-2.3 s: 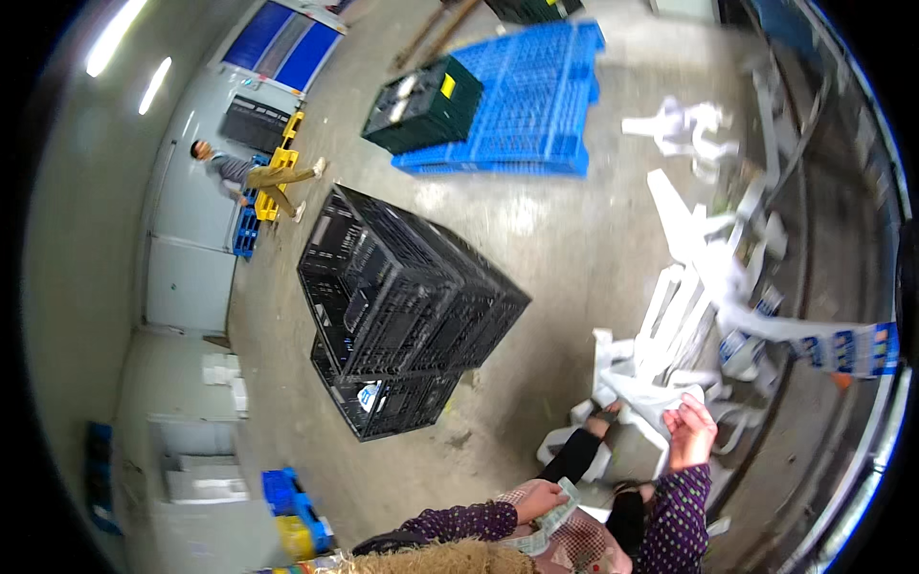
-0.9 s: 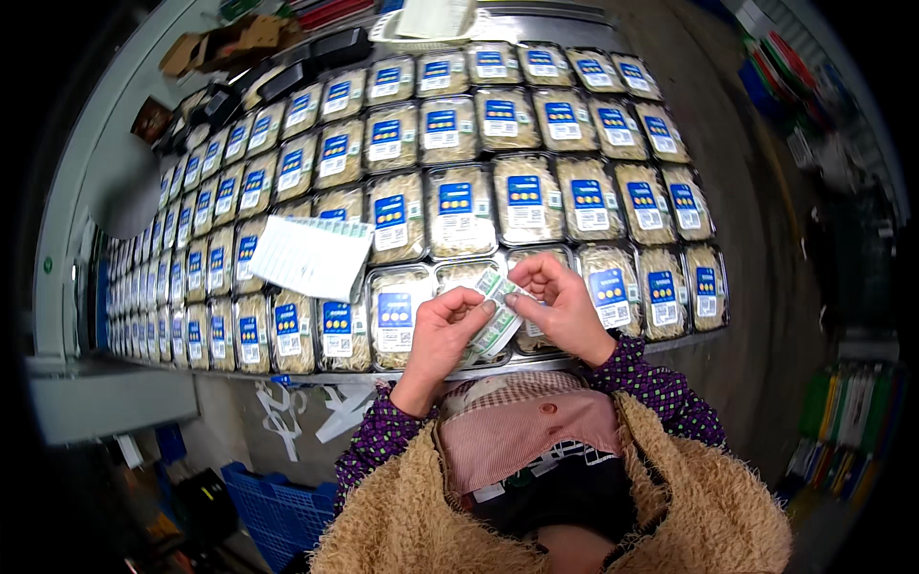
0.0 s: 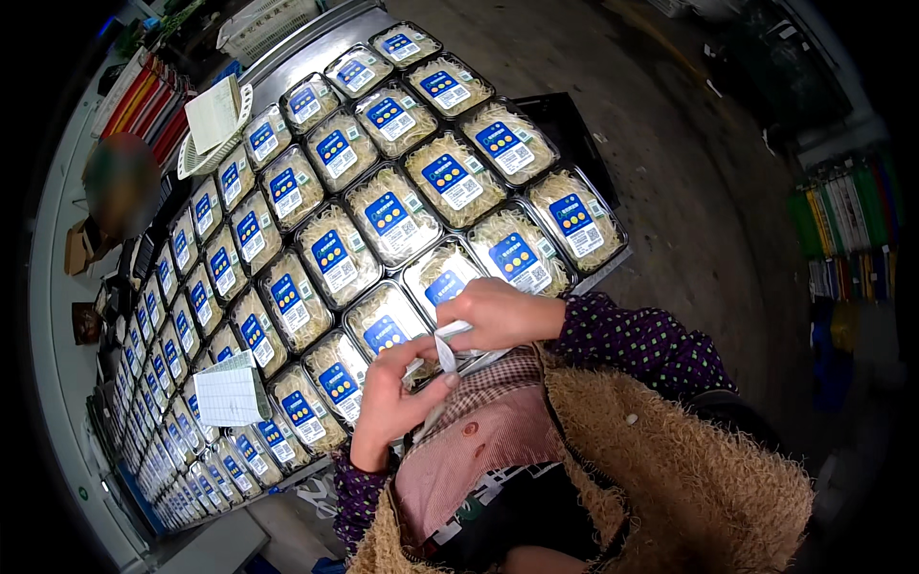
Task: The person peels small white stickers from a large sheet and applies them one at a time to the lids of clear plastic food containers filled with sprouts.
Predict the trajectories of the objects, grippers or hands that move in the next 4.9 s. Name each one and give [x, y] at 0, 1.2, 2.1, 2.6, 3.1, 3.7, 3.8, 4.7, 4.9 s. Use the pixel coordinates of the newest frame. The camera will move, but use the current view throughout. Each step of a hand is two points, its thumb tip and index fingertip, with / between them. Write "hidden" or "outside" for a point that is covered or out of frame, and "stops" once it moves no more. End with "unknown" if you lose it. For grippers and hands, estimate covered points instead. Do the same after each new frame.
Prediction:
strip of small green and white stickers: [442, 349] [491, 340] [483, 321] [471, 346] [465, 345] [439, 344] [434, 353] [396, 386] [402, 394]
left hand: [451, 377]/[437, 346] [488, 306]/[497, 312] [471, 301]/[478, 311] [468, 314]/[475, 327] [452, 320]/[458, 338] [427, 331]/[434, 332] [421, 336]/[427, 333] [386, 374]/[389, 376] [388, 380]/[389, 379]
right hand: [454, 348]/[444, 332] [514, 309]/[517, 300] [551, 199]/[555, 184] [496, 323]/[489, 312] [494, 247]/[498, 242] [451, 340]/[444, 323] [451, 349]/[438, 322] [404, 387]/[392, 341] [409, 386]/[414, 375]

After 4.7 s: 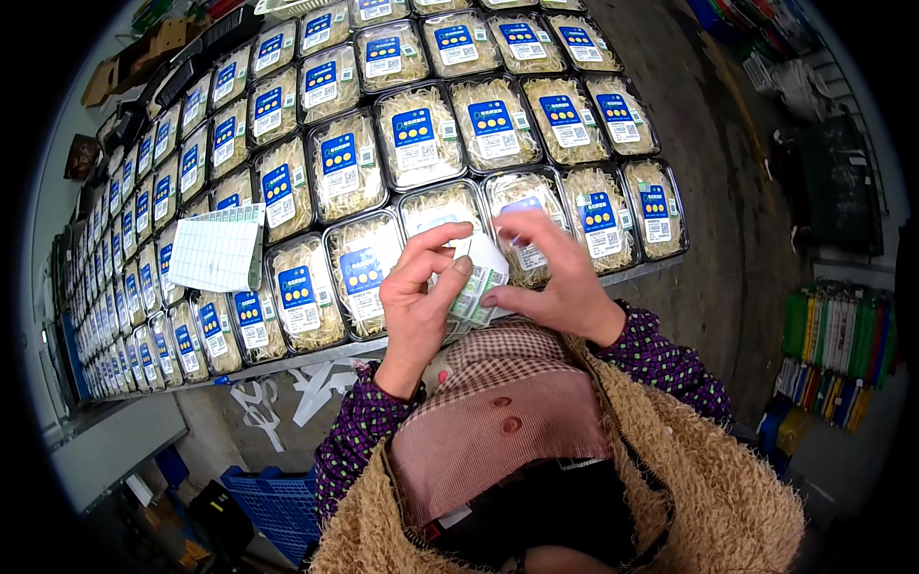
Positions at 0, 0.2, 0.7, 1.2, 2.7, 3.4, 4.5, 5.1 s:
strip of small green and white stickers: [475, 284] [469, 299] [451, 301] [443, 322] [351, 314] [291, 342] [242, 353] [245, 358]
left hand: [467, 267]/[468, 271] [462, 277]/[464, 276] [453, 300]/[445, 294] [438, 311]/[425, 317] [350, 323]/[348, 320] [289, 325]/[285, 326] [241, 336]/[241, 345] [243, 357]/[242, 360]
right hand: [487, 289]/[497, 232] [483, 291]/[488, 283] [479, 293]/[471, 284] [520, 208]/[524, 215] [362, 296]/[357, 285] [366, 253]/[377, 256] [242, 331]/[237, 313] [246, 331]/[252, 331]

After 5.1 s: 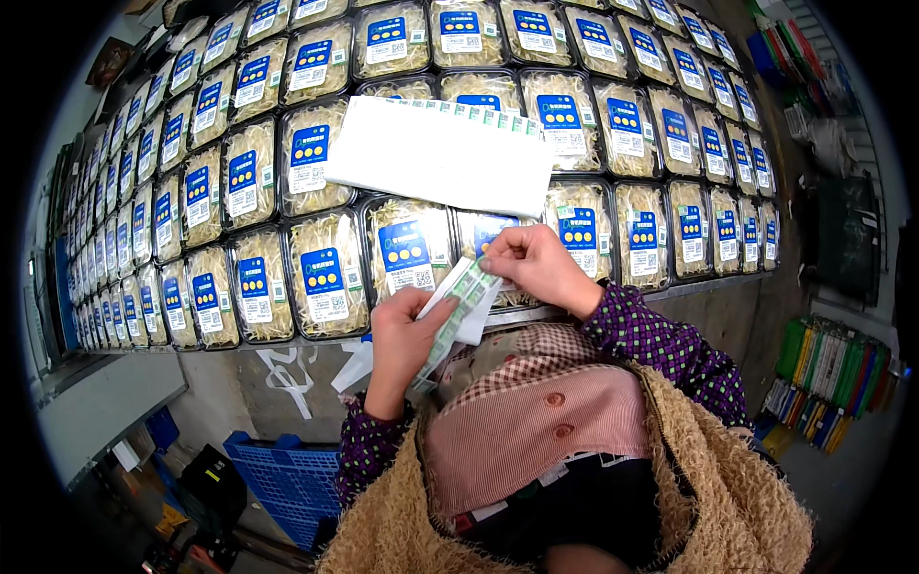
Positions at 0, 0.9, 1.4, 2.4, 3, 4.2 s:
strip of small green and white stickers: [462, 304] [432, 338] [439, 331] [404, 355] [398, 367] [262, 351]
left hand: [452, 303]/[443, 307] [446, 322]/[445, 308] [453, 320]/[451, 305] [407, 326]/[402, 312] [396, 336]/[387, 334] [263, 330]/[265, 325]
right hand: [485, 266]/[492, 268] [488, 230]/[492, 239] [486, 217]/[496, 227] [397, 220]/[412, 209] [389, 324]/[386, 310] [256, 261]/[266, 252]

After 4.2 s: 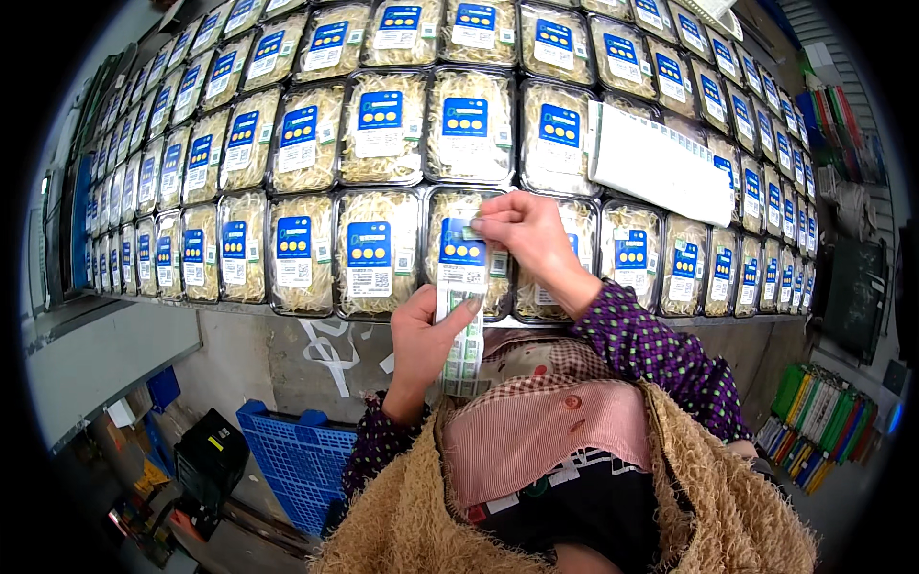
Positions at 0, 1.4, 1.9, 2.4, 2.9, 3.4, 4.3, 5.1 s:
strip of small green and white stickers: [462, 330] [449, 315] [441, 289] [447, 279] [462, 284] [466, 287] [463, 257] [488, 181]
left hand: [472, 305]/[470, 300] [455, 279]/[448, 272] [444, 248]/[447, 251] [450, 236]/[452, 240] [459, 244]/[460, 236] [466, 220]/[446, 252] [454, 227]/[445, 229] [481, 168]/[472, 156]
right hand: [477, 224]/[482, 217] [454, 266]/[441, 255] [468, 118]/[473, 128] [462, 112]/[468, 119] [553, 112]/[561, 113] [552, 113]/[566, 106] [561, 36]/[560, 47] [554, 22]/[555, 33]

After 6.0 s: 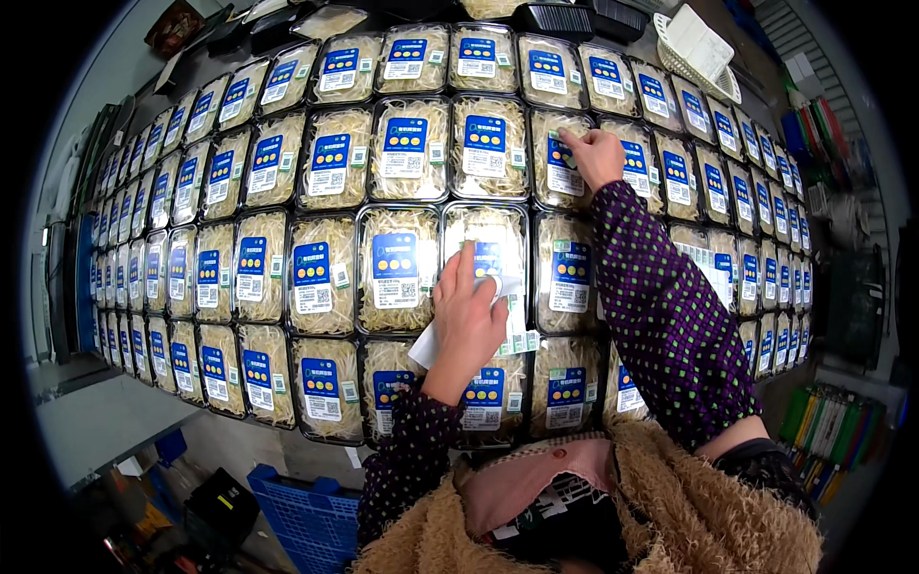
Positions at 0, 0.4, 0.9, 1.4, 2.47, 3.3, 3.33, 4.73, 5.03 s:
strip of small green and white stickers: [508, 333] [522, 346] [515, 376] [448, 347] [418, 404] [424, 410] [425, 409] [422, 466] [435, 477]
left hand: [498, 302]/[491, 291] [523, 331]/[516, 317] [513, 352]/[509, 349] [426, 311]/[430, 312] [410, 362]/[410, 365] [415, 376]/[417, 380] [416, 377]/[417, 381] [409, 442]/[413, 438] [424, 450]/[422, 461]
right hand: [559, 135]/[578, 152] [483, 116]/[487, 113] [476, 119]/[484, 115] [437, 317]/[417, 284] [394, 249]/[400, 258] [420, 126]/[426, 125] [417, 120]/[424, 118] [429, 448]/[408, 436] [444, 458]/[435, 449]

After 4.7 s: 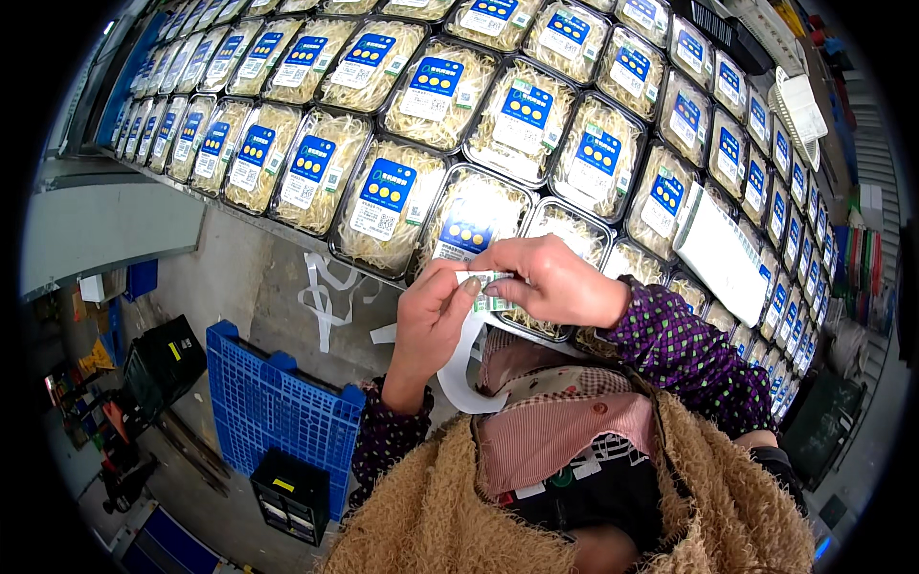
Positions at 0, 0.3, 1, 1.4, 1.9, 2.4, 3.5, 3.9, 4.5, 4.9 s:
strip of small green and white stickers: [474, 316] [473, 342] [441, 346] [454, 350] [443, 354] [434, 349] [422, 308] [422, 280] [430, 254] [431, 235]
left hand: [472, 282]/[474, 281] [472, 305]/[460, 321] [416, 302]/[430, 328] [428, 309]/[433, 338] [416, 316]/[422, 345] [406, 320]/[415, 343] [393, 230]/[398, 265] [379, 204]/[396, 233] [402, 193]/[410, 199] [404, 169]/[411, 181]
right hand: [495, 294]/[478, 271] [494, 320]/[494, 303] [477, 231]/[475, 241] [468, 198]/[468, 209] [439, 182]/[456, 188] [396, 154]/[400, 153] [427, 248]/[421, 232] [425, 215]/[420, 205] [436, 68]/[456, 71] [443, 174]/[425, 157]

